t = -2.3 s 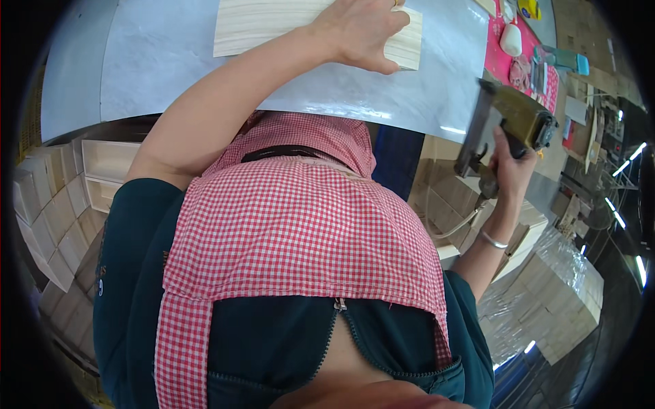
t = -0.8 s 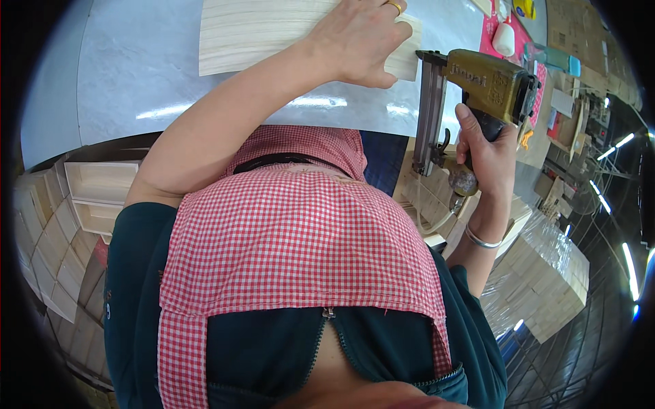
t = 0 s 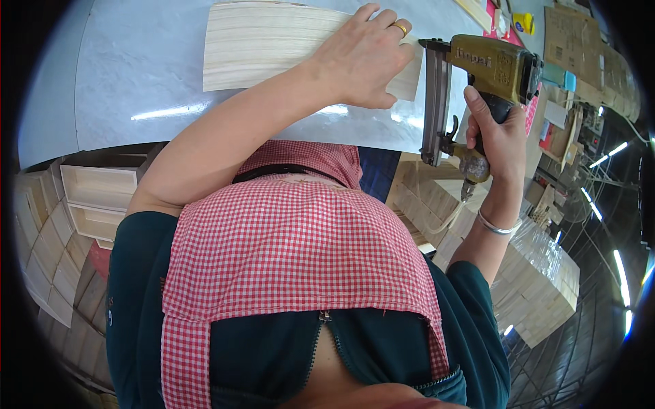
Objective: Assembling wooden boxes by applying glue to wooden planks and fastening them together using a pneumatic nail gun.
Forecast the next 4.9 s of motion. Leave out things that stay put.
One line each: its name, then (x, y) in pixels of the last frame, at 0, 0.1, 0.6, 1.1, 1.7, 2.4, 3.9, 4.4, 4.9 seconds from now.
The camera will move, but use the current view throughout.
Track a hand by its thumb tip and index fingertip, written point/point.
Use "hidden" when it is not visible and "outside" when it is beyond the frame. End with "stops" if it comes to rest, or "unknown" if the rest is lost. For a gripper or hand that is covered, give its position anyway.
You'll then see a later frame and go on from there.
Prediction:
wooden box: (310, 49) (310, 50) (319, 54) (356, 48) (360, 47) (349, 43) (322, 42) (315, 45) (329, 41)
pneumatic nail gun: (483, 87) (482, 87) (492, 117) (456, 137) (445, 135) (429, 134) (388, 75) (403, 40) (406, 18)
left hand: (395, 90)/(397, 52) (394, 90)/(398, 53) (263, 93)/(274, 16) (306, 84)/(306, 19) (313, 94)/(305, 33) (277, 91)/(289, 25) (300, 77)/outside (287, 50)/outside (296, 46)/(269, 3)
right hand: (466, 89)/(470, 102) (466, 90)/(469, 101) (476, 122)/(475, 139) (437, 149)/(442, 161) unknown

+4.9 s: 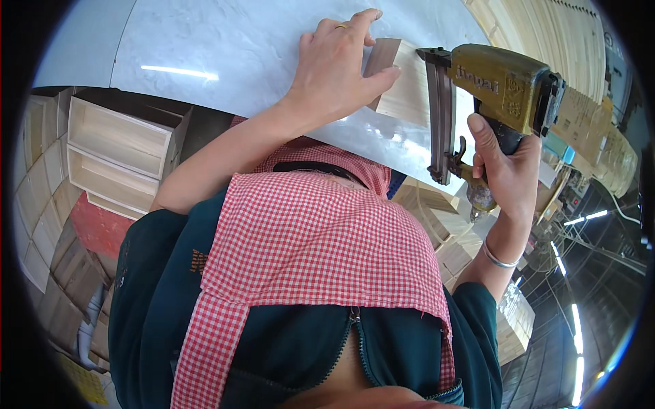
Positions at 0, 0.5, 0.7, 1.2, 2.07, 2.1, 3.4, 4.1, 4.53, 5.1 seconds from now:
wooden box: (418, 82) (417, 83) (416, 87) (421, 94) (422, 92) (423, 92) (88, 230) (113, 209) (114, 197) (109, 231)
pneumatic nail gun: (493, 102) (495, 105) (522, 124) (518, 138) (523, 135) (525, 138) hidden hidden hidden hidden
left hand: (387, 72)/(379, 22) (389, 77)/(376, 32) (408, 88)/(411, 37) (428, 116)/(448, 93) (425, 114)/(450, 90) (425, 113)/(450, 90) (90, 211)/(79, 200) (127, 212)/(116, 203) (124, 197)/(118, 192) (72, 217)/(77, 202)
right hand: (467, 118)/(477, 118) (480, 118)/(484, 124) (504, 131)/(506, 140) (507, 144)/(506, 153) (510, 146)/(510, 151) (509, 148)/(509, 153) (502, 156)/(504, 159) (490, 122)/(497, 120) (479, 123)/(487, 117) (495, 66)/(509, 56)

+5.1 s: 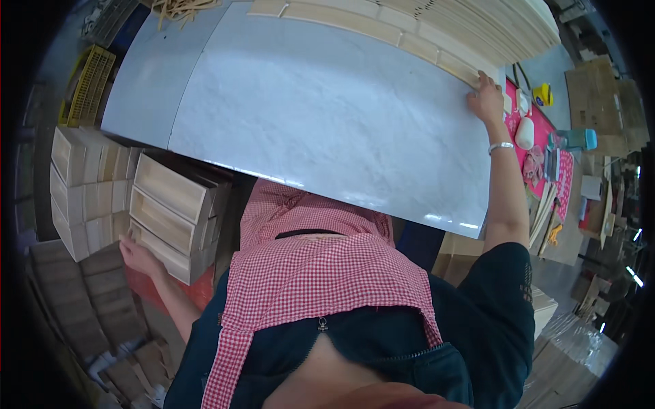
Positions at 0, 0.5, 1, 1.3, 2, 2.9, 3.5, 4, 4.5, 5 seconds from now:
grooved wooden strip that folds into a frame: (379, 33) (371, 36) (354, 45) (371, 47) (367, 96) (374, 100) stops
left hand: (124, 236)/(131, 231) (220, 53)/(228, 82) (244, 18)/outside (236, 36)/(242, 32) (308, 91)/(303, 80) (308, 136)/(308, 81) (305, 136)/(308, 81) (300, 135)/(306, 83) (311, 136)/(307, 82) (306, 136)/(309, 83)
right hand: (474, 92)/(481, 75) (470, 94)/(471, 73) (470, 108)/(473, 97) (474, 115)/(477, 110) (369, 137)/(370, 125) (357, 129)/(363, 122) (303, 142)/(298, 128) (298, 128)/(307, 120) (305, 135)/(307, 128) (335, 131)/(346, 103)

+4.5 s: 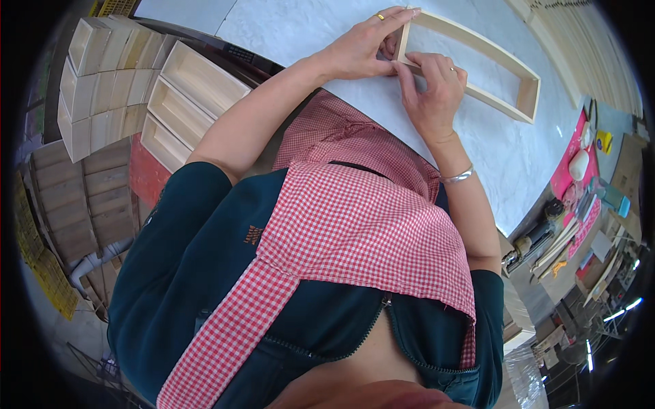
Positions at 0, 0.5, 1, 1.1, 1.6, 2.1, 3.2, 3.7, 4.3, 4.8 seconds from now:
pneumatic nail gun: (543, 227) (543, 227) (550, 215) (548, 219) (550, 230) (483, 181) (490, 186) (476, 176) (476, 174) (553, 234)
grooved wooden strip that folds into a frame: (469, 64) (477, 67) (484, 62) (488, 65) (497, 86) (493, 101) (492, 87) (493, 83) (492, 82) (470, 73)
left hand: (400, 67)/(415, 13) (396, 66)/(424, 13) (419, 70)/(404, 14) (427, 71)/(410, 17) (447, 89)/(432, 34) (443, 109)/(433, 46) (451, 91)/(433, 37) (461, 82)/(434, 37) (457, 81)/(432, 33) (412, 22)/(401, 47)
right hand: (399, 64)/(406, 58) (437, 75)/(464, 53) (546, 214)/(554, 224) (540, 218)/(548, 228) (533, 220)/(538, 222) (458, 181)/(470, 180) (445, 187)/(478, 181) (437, 186)/(468, 179) (436, 183)/(466, 174) (535, 233)/(545, 228)

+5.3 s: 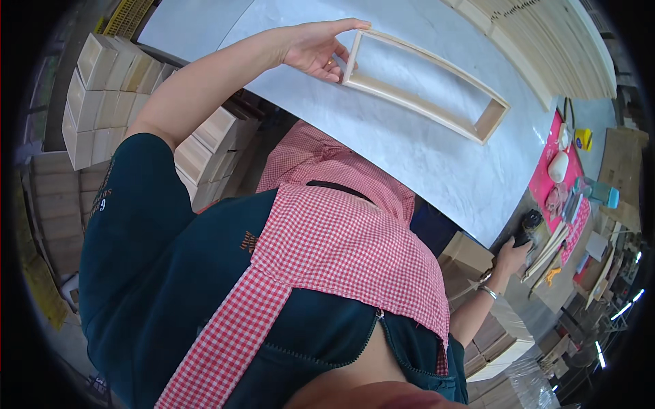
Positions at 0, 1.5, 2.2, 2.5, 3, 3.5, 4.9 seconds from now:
grooved wooden strip that folds into a frame: (426, 85) (421, 82) (419, 103) stops
white glue bottle with red nozzle: (558, 166) (563, 166) (418, 116) (407, 110) (422, 77) (452, 91) (517, 196)
left hand: (366, 24)/(351, 69) (411, 110)/(425, 100) (401, 163)/(414, 138) (399, 165)/(409, 140) (401, 166)/(411, 143) (400, 166)/(409, 144) (393, 163)/(402, 140)
right hand: (516, 240)/(527, 241) (561, 155)/(563, 171) (425, 127)/(452, 106) (408, 120)/(438, 95) (420, 83)/(451, 70) (453, 92)/(479, 89) (520, 193)/(533, 198)

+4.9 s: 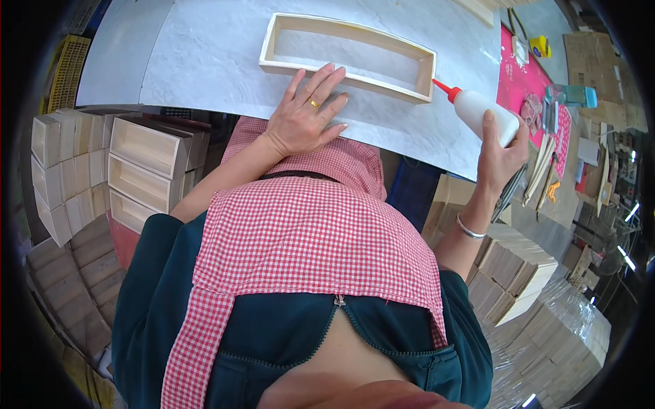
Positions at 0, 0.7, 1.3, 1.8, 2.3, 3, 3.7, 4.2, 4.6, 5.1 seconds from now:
white glue bottle with red nozzle: (483, 116) (319, 80) (376, 96) (456, 135) (481, 134) (527, 77) (544, 93) stops
thin wooden panel: hidden hidden hidden hidden hidden hidden (545, 271) (548, 269) (558, 266) (363, 87)
left hand: (343, 125)/(344, 99) (348, 128)/(347, 105) (348, 129)/(346, 105) (343, 128)/(341, 105) (341, 126)/(340, 104) (319, 128)/(313, 124) (324, 126)/(311, 121) (323, 126)/(312, 122) (322, 124)/(316, 118) (281, 63)/(299, 57)
right hand: (487, 112)/(504, 114) (344, 75)/(368, 57) (398, 95)/(422, 81) (466, 133)/(483, 129) (482, 132)/(497, 131) (513, 74)/(524, 88) (545, 261)/(540, 278) (542, 257)/(535, 275) (551, 263)/(545, 283) (387, 145)/(408, 88)

